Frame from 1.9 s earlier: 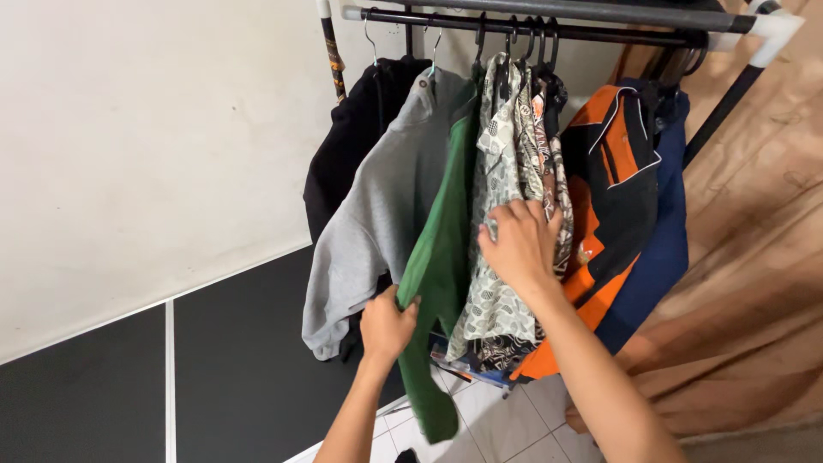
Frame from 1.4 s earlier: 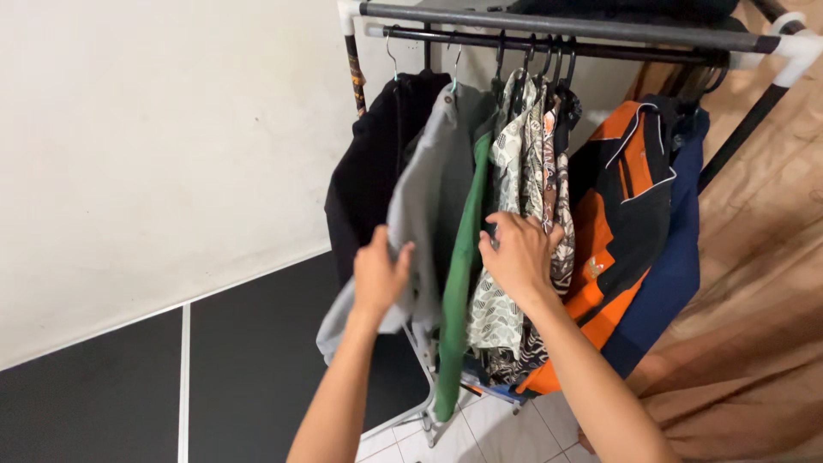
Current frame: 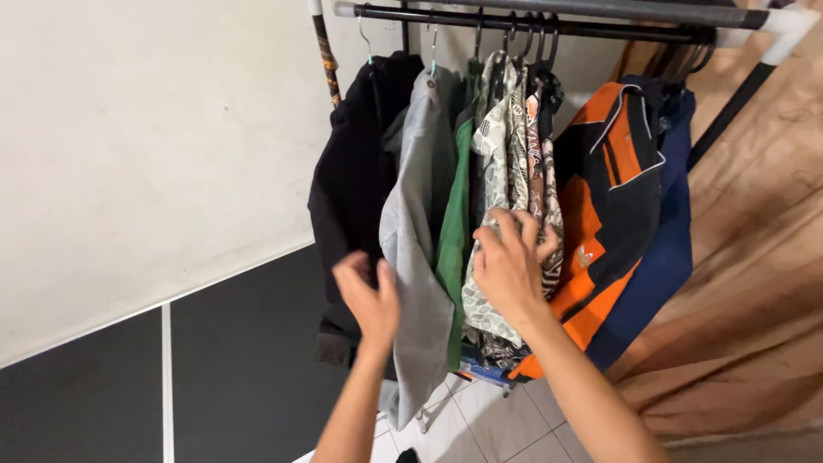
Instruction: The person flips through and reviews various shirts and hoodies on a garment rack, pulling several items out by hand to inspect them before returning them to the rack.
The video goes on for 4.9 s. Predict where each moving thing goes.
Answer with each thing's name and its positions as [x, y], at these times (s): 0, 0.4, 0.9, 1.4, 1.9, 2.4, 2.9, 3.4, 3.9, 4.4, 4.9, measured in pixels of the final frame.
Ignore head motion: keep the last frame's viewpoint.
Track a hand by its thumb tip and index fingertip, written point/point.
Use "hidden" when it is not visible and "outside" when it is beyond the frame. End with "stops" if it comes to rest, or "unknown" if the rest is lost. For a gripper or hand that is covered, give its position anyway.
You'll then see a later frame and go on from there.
gray hoodie: [414, 238] [408, 241] [402, 237] [392, 238] stops
green long-sleeve shirt: [454, 238] [454, 238] [454, 238] [454, 238] [450, 213] [444, 231] [429, 254] [432, 261] [452, 226] stops
white shirt with gray oval pattern: [491, 212] [477, 217] [477, 217] [483, 230] [498, 223] [486, 226] [484, 226] [486, 233] [486, 228] [477, 226] [456, 234]
olive striped batik shirt: [518, 167] [518, 167] [518, 167] [518, 167] [518, 167] [518, 167] [518, 167] [518, 167] [518, 167] [518, 167] [509, 213]
left hand: [386, 263]/[364, 254] [351, 256]/[336, 247] [360, 272]/[347, 252] [459, 220]/[440, 195] [446, 233]/[435, 228] [449, 270]/[440, 264] [407, 297]/[397, 290] [404, 324]/[398, 307] [468, 276]/[460, 260] [477, 243]/[470, 242] [440, 239]/[434, 244]
right hand: [485, 251]/[479, 241] [400, 276]/[420, 236] [389, 268]/[399, 247] [488, 202]/[497, 183] [515, 210]/[526, 183] [486, 230]/[487, 211] [475, 240]/[487, 233] [491, 261]/[496, 253] [495, 251]/[504, 249] [488, 271]/[484, 255] [509, 241]/[528, 245]

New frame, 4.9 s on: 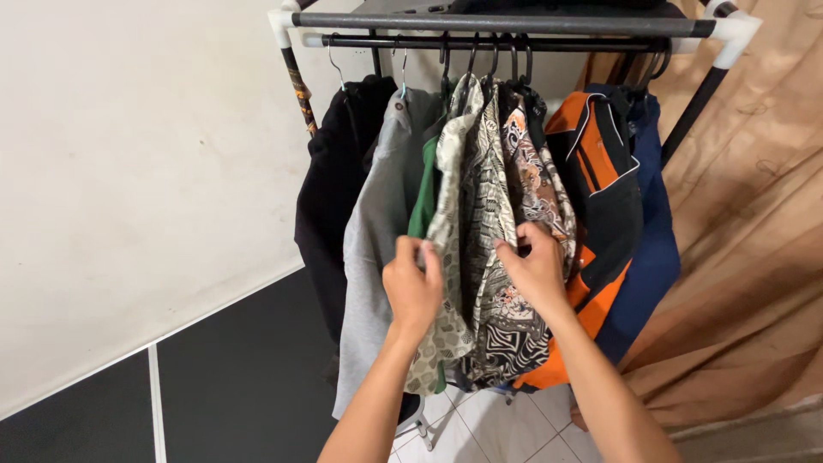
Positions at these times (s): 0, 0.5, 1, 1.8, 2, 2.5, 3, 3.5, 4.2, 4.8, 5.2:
white shirt with gray oval pattern: [445, 238] [466, 220] [469, 223] [459, 227] [466, 225] [470, 218] [476, 215] [472, 234] stops
olive striped batik shirt: [489, 212] [504, 221] [503, 217] [487, 224] [501, 221] [518, 209] [531, 211] [535, 242] stops
orange floral batik shirt: [530, 193] [530, 193] [530, 193] [521, 229] [526, 227] [525, 222] [535, 229] [516, 238] [513, 251] [514, 247] [520, 257]
dark brown and white batik shirt: [563, 212] [563, 212] [563, 212] [563, 212] [563, 212] [563, 212] [551, 242] [527, 250] [534, 258] stops
left hand: [429, 243]/[424, 249] [476, 259]/[480, 247] [486, 263]/[481, 260] [467, 294]/[455, 297] [487, 299]/[476, 292] [490, 275]/[479, 252] [512, 258]/[503, 250] [511, 289]/[496, 293] [504, 316]/[495, 307] [501, 324]/[493, 304] [535, 339]/[521, 331]
right hand: [497, 240]/[516, 243] [509, 253]/[518, 244] [495, 278]/[504, 266] [512, 267]/[522, 268] [518, 261]/[547, 251] [515, 262]/[520, 263] [536, 258]/[551, 244] [516, 269]/[523, 256] [521, 283]/[526, 287] [548, 317]/[555, 318] [528, 325]/[533, 320]

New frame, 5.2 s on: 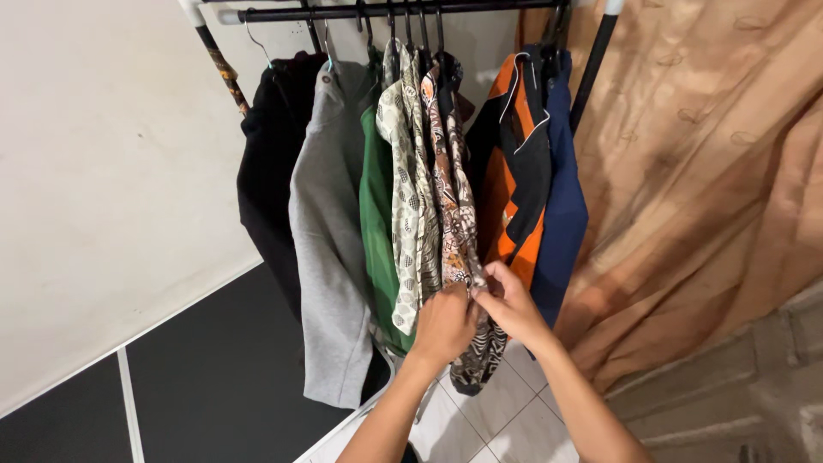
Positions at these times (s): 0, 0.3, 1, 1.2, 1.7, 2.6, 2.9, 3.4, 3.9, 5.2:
orange floral batik shirt: [451, 225] [444, 224] [438, 222] [436, 214] [432, 171] [435, 175] [440, 178] [491, 176] [471, 206] [506, 213]
dark brown and white batik shirt: [469, 225] [464, 230] [462, 234] [458, 227] [455, 185] [512, 202] [515, 205] [540, 211] [534, 229] [569, 238]
left hand: [477, 303]/[465, 297] [474, 304]/[462, 298] [461, 313]/[447, 305] [451, 266]/[426, 241] [443, 187]/[416, 156] [435, 189]/[422, 159] [437, 188]/[429, 162] [498, 211]/[497, 163] [442, 254]/[435, 229] [541, 298]/[526, 278]
right hand: [474, 292]/[478, 287] [483, 291]/[480, 283] [478, 300]/[474, 303] [472, 246]/[472, 227] [456, 163]/[464, 157] [545, 175]/[554, 153] [554, 211]/[549, 139] [561, 226]/[533, 181] [569, 251]/[530, 203] [569, 291]/[558, 288]

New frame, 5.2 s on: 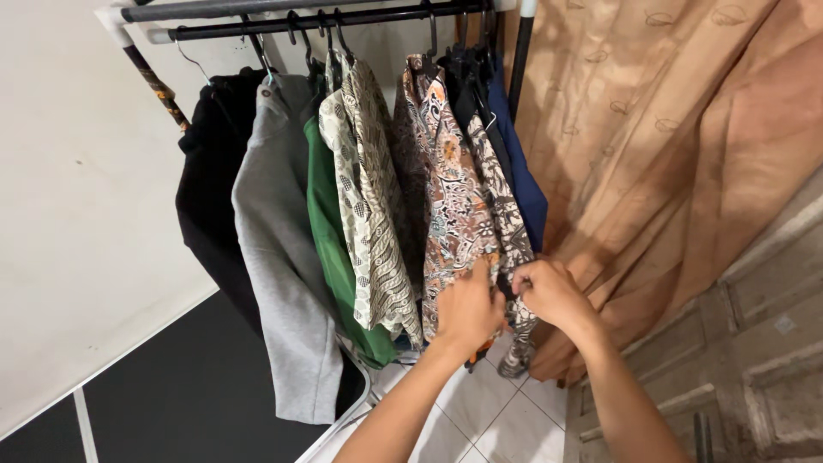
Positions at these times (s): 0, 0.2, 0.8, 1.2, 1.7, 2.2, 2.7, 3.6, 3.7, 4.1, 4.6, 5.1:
white shirt with gray oval pattern: [354, 212] [354, 212] [340, 166] [359, 194] [359, 194] [359, 194] [360, 209] [410, 191] [412, 193] [413, 195] [424, 203] [424, 203]
olive striped batik shirt: [383, 212] [383, 212] [355, 162] [381, 183] [427, 172] [432, 190] [398, 194] [425, 161] stops
orange floral batik shirt: [453, 212] [456, 209] [445, 214] [455, 207] [460, 169] stops
dark brown and white batik shirt: [509, 231] [504, 215] [491, 183] stops
left hand: [496, 291]/[481, 273] [504, 307]/[493, 281] [384, 185]/[358, 172] [410, 177]/[401, 158] [488, 196]/[482, 177] [379, 182]/[370, 166] [359, 178]/[345, 165] [446, 223]/[435, 218] [445, 228]/[436, 225] [428, 218]/[426, 219] [419, 225]/[417, 224] [428, 261]/[427, 255]
right hand: [523, 282]/[513, 280] [514, 259]/[511, 251] [443, 176]/[442, 159] [474, 157]/[460, 148] [465, 144]/[468, 144] [481, 142]/[498, 129] [426, 180]/[438, 157] [440, 178]/[448, 164] [442, 189]/[452, 169] [436, 222]/[450, 208] [456, 230]/[467, 230] [462, 253]/[460, 240]

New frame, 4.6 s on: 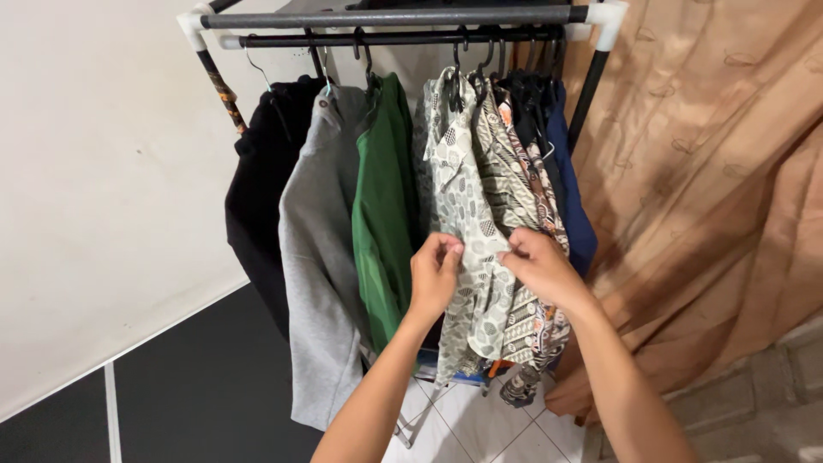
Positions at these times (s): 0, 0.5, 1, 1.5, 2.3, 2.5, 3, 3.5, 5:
green long-sleeve shirt: [385, 219] [385, 219] [385, 219] [385, 219] [385, 219] [385, 219] [383, 248] [400, 251] [436, 218]
white shirt with gray oval pattern: [469, 225] [469, 224] [472, 224] [474, 222] [459, 232] [459, 232] [463, 230] [472, 225] [498, 203]
left hand: [461, 246]/[459, 245] [467, 283]/[466, 276] [483, 311]/[478, 278] [482, 310]/[480, 294] [411, 229]/[406, 214] [376, 200]/[339, 172] [386, 184]/[370, 166] [414, 190]/[399, 166] [465, 234]/[457, 188]
right hand: [498, 254]/[510, 256] [503, 278]/[501, 264] [506, 289]/[500, 268] [500, 296]/[492, 281] [473, 242]/[475, 214] [457, 215]/[456, 188] [470, 199]/[485, 169] [460, 190]/[472, 160] [462, 191]/[464, 176]

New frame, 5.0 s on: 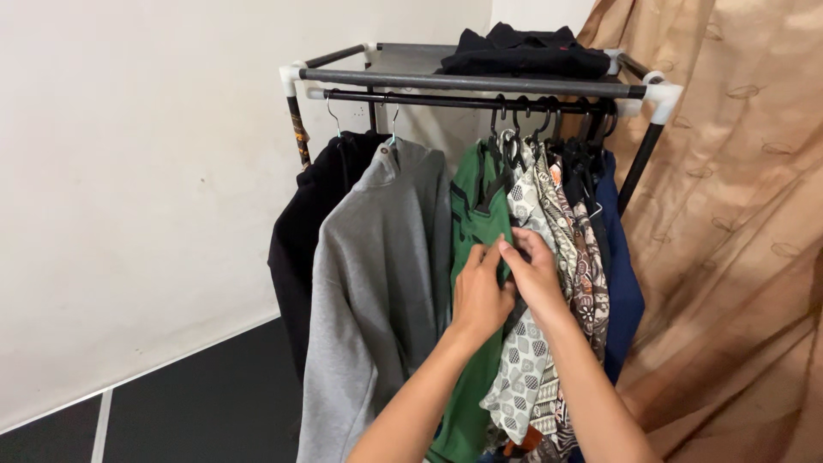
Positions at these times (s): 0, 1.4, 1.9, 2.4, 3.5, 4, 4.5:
gray hoodie: [370, 289] [370, 289] [370, 289] [370, 289] [358, 245] [369, 238] [404, 250]
green long-sleeve shirt: [480, 264] [494, 299] [488, 293] [479, 283] [350, 216] stops
left hand: [505, 284]/[501, 238] [481, 314]/[473, 312] [489, 323]/[482, 318] [486, 315]/[482, 297] [364, 224]/[358, 203] [416, 238]/[407, 205] [426, 242]/[420, 220]
right hand: [503, 244]/[505, 231] [524, 307]/[521, 286] [506, 307]/[501, 301] [500, 288]/[520, 262] [424, 218]/[431, 200] [407, 204]/[413, 192] [451, 214]/[446, 193]

